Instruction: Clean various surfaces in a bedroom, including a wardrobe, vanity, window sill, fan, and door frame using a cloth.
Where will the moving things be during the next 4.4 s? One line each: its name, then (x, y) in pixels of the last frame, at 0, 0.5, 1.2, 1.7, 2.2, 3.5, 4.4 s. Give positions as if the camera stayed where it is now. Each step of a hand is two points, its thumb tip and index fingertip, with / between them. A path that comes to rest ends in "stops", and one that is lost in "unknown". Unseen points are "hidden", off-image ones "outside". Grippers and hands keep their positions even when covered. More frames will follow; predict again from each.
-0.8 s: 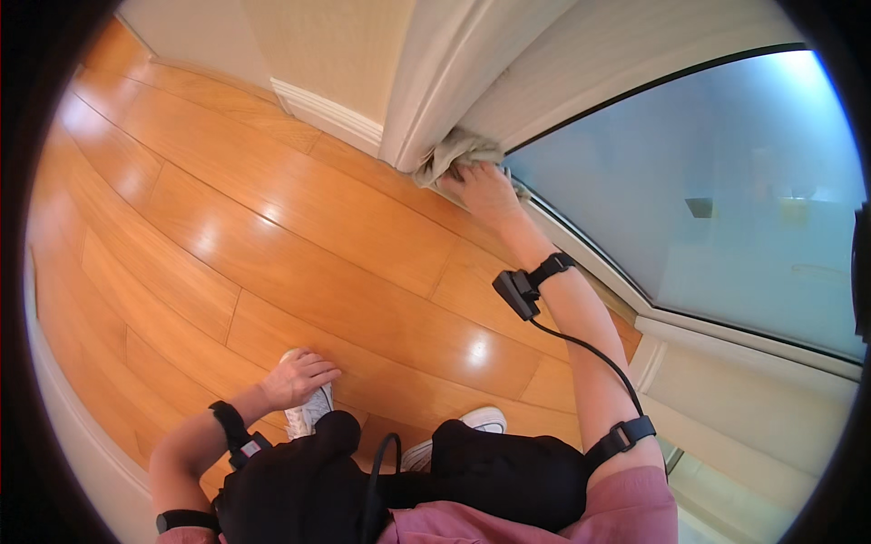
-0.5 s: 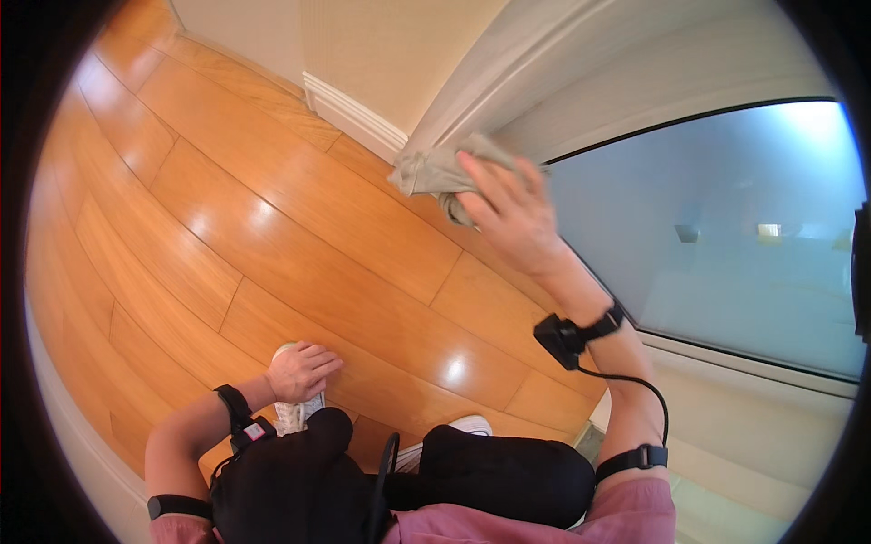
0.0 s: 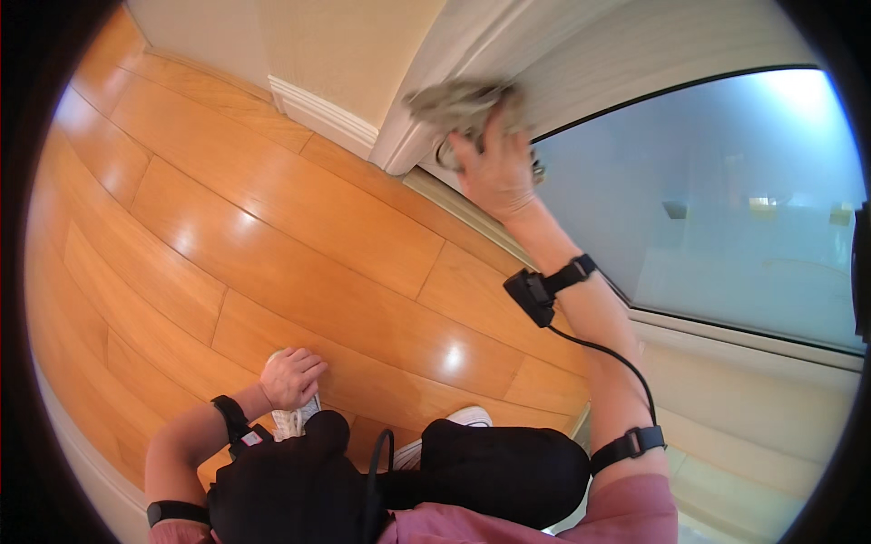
grey cleaning cloth: (467, 113) (504, 80) (376, 166) (321, 109) (313, 133) (565, 169) (510, 223)
left hand: (315, 383)/(325, 367) (313, 385)/(322, 371) (324, 386)/(327, 373) (330, 391)/(327, 382) (333, 396)/(331, 386) (233, 104)/(236, 125) (478, 92)/(485, 103)
right hand: (468, 155)/(460, 133) (502, 146)/(505, 95) (381, 188)/(365, 180) (334, 144)/(323, 128) (328, 159)/(323, 154) (539, 185)/(547, 170) (507, 234)/(517, 228)

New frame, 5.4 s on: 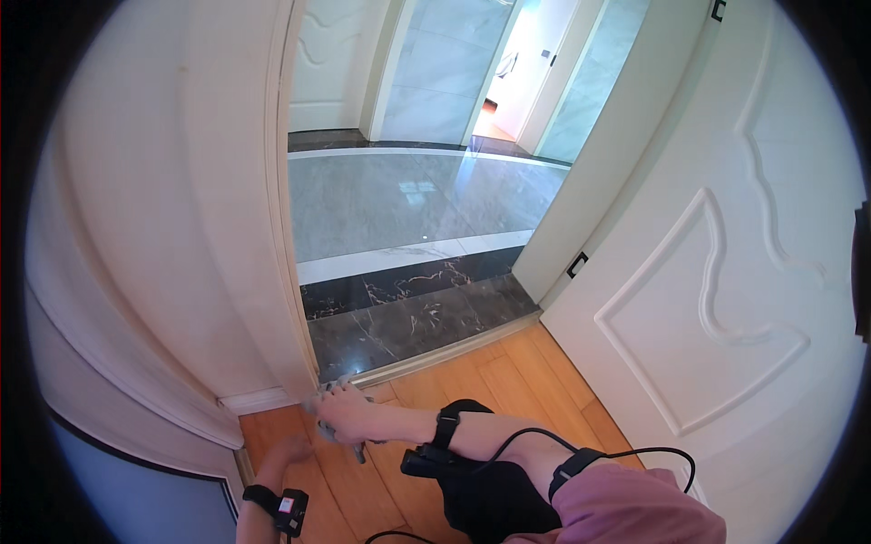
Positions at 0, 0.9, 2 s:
left hand: (305, 451)/(306, 450) (306, 467)/(313, 458) (327, 479)/(332, 466)
right hand: (334, 430)/(318, 409) (331, 459)/(324, 456) (338, 466)/(330, 461)

